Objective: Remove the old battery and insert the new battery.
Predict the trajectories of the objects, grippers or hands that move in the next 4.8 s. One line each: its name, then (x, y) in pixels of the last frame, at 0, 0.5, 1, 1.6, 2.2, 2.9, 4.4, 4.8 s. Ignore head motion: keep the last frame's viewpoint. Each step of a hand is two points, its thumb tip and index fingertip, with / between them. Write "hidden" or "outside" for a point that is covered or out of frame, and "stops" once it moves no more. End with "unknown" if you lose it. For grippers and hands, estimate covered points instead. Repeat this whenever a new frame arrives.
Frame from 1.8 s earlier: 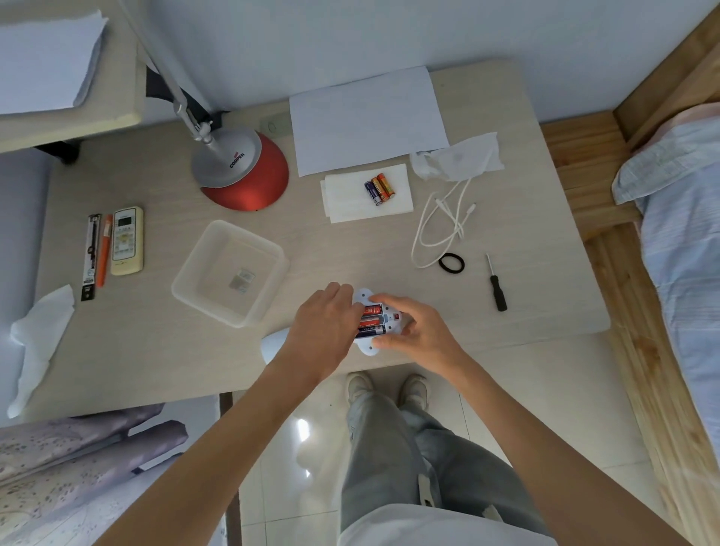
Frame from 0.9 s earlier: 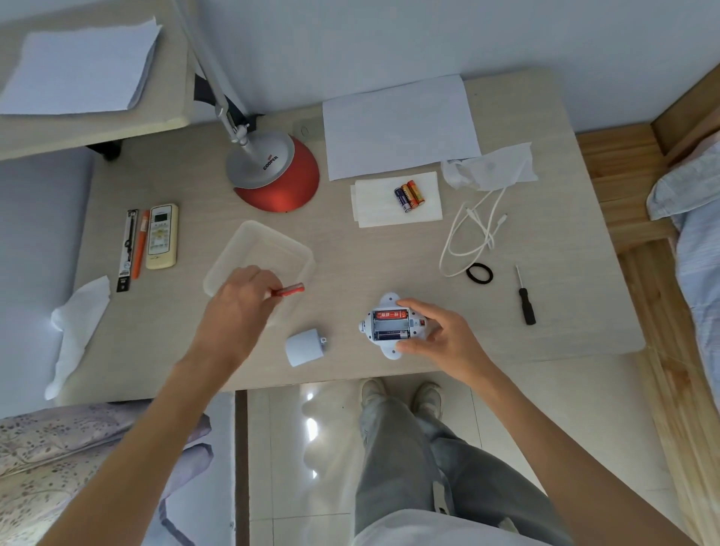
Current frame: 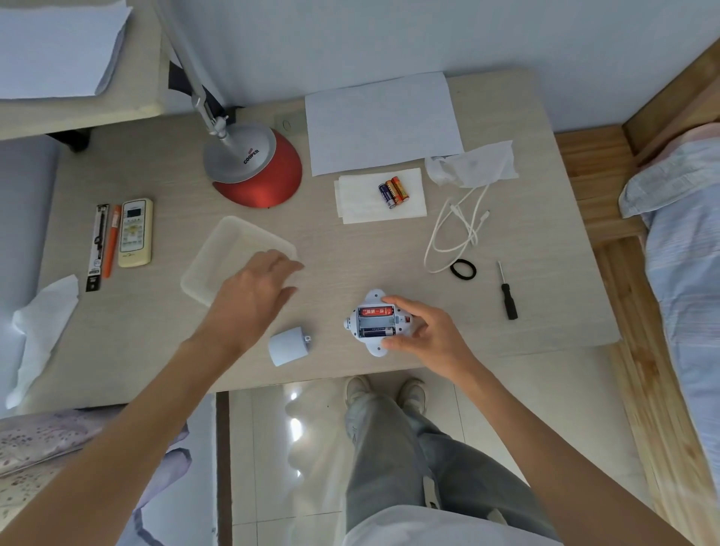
red battery: (377, 311) (378, 313) (379, 314) (378, 314) (378, 311) (379, 313) (258, 302) (261, 283)
left hand: (288, 291)/(295, 267) (360, 347)/(388, 303) (363, 343)/(391, 304) (366, 345)/(391, 308) (375, 319)/(378, 301) (382, 318)/(381, 304) (264, 286)/(261, 275) (352, 340)/(366, 297)

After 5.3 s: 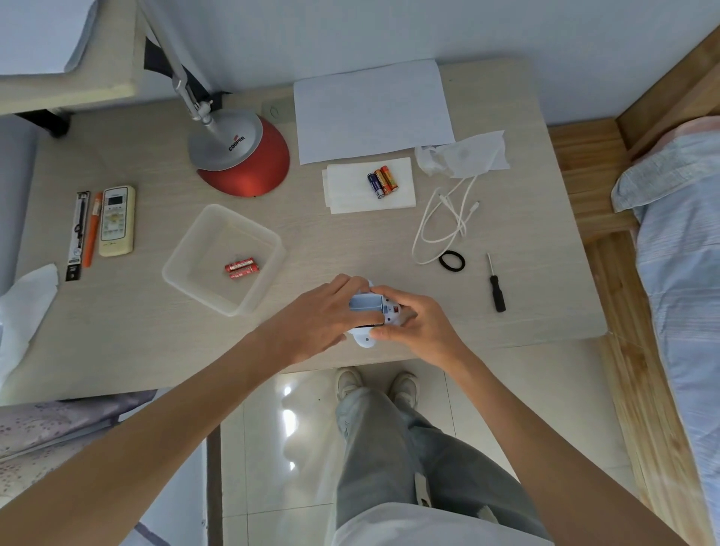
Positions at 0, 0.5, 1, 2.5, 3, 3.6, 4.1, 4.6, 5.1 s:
dark navy battery: (364, 321) (364, 321) (364, 320) (363, 320) (293, 282) (236, 277) (245, 281) stops
left hand: (342, 336)/(384, 311) (353, 334)/(385, 312) (356, 330)/(374, 302) (366, 326)/(363, 316) (297, 288)/(297, 281) (242, 283)/(244, 277) (246, 279)/(242, 277) (333, 214)/(318, 187) (386, 196)/(362, 175)

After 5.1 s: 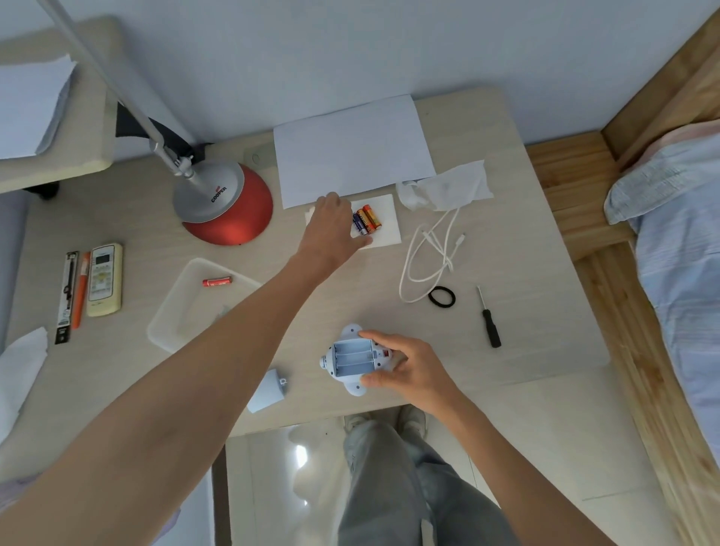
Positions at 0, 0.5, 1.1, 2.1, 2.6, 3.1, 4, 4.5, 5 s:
dark blue battery: (360, 224) (346, 234) (316, 343) (346, 342) (348, 345) (347, 343) (353, 347) stops
left hand: (370, 234)/(345, 214) (361, 245)/(338, 236) (309, 353)/(323, 334) (344, 344)/(345, 347) (364, 344)/(347, 329) (368, 339)/(339, 329) (343, 290)/(324, 272) (375, 235)/(352, 215) (375, 231)/(353, 218)

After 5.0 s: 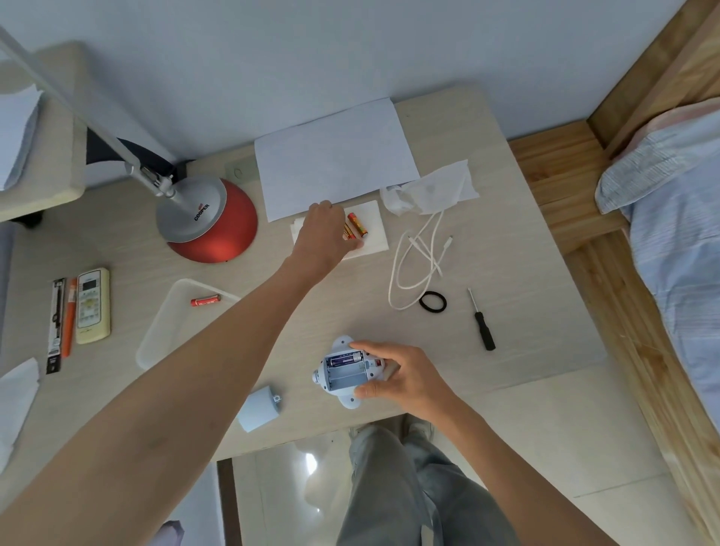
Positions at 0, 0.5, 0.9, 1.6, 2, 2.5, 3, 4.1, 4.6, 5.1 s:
dark blue battery: (344, 359) (345, 359) (352, 358) (349, 358) (348, 359) (346, 359) (345, 359) (344, 359) (345, 359) (359, 356)
orange and gold battery: (350, 232) (301, 292) (320, 374) (346, 372) (349, 371) (353, 371) (346, 372) (347, 370) (346, 372) (358, 372)
orange and gold battery: (358, 224) (358, 224) (358, 224) (358, 224) (358, 224) (358, 224) (358, 224) (355, 234) (311, 318) (344, 365)
left hand: (362, 238)/(339, 227) (315, 313)/(304, 278) (314, 380)/(332, 357) (336, 376)/(340, 368) (338, 379)/(342, 369) (339, 366)/(340, 347) (335, 279)/(312, 244) (368, 235)/(341, 228) (313, 336)/(314, 308) (347, 373)/(351, 348)

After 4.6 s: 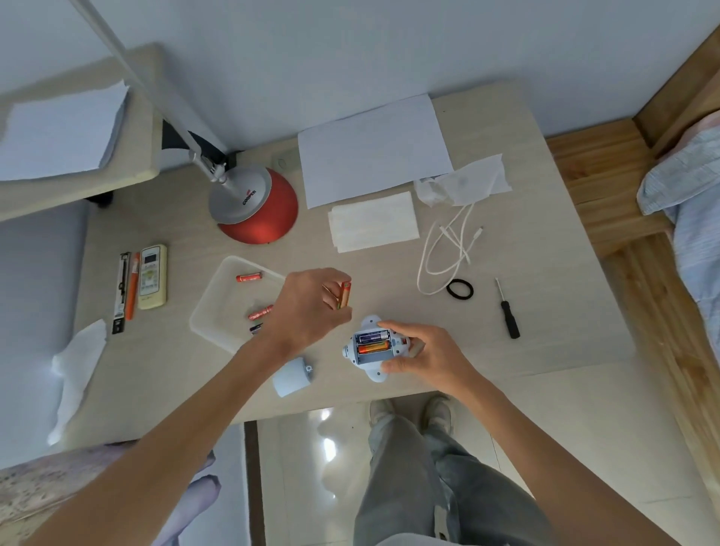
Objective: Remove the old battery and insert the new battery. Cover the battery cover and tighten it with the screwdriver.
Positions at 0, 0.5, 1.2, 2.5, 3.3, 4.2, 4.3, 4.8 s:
pale blue battery cover: (291, 376) (291, 376) (291, 376) (291, 376) (291, 376) (302, 374) (310, 368) (377, 347)
orange and gold battery: (344, 295) (373, 340) (376, 352) (379, 358) (377, 360) (377, 359) (377, 358) hidden
left hand: (345, 312)/(347, 287) (375, 348)/(379, 325) (383, 348)/(384, 343) (389, 357)/(369, 336) (368, 376)/(355, 327) (303, 393)/(309, 357) (312, 385)/(316, 348) (382, 354)/(389, 321)

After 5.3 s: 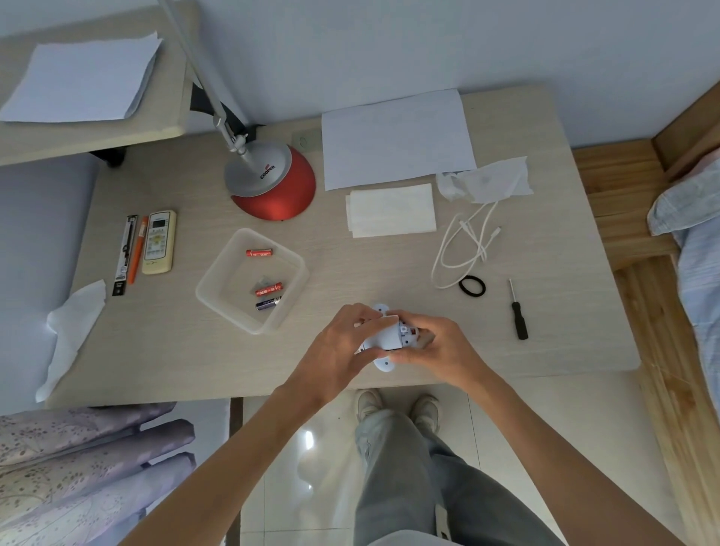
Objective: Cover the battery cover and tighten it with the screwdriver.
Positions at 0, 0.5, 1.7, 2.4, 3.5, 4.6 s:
small black screwdriver: (518, 314) (518, 314) (518, 314) (518, 314) (526, 308) (425, 311)
left hand: (385, 346)/(392, 314) (383, 355)/(377, 314) (389, 357)/(377, 315) (386, 362)/(376, 319) (383, 364)/(376, 320) (388, 359)/(379, 316)
right hand: (392, 355)/(389, 314) (391, 356)/(389, 315) (392, 332)/(391, 314) (440, 317)/(445, 304) (530, 311)/(526, 301) (425, 313)/(416, 302)

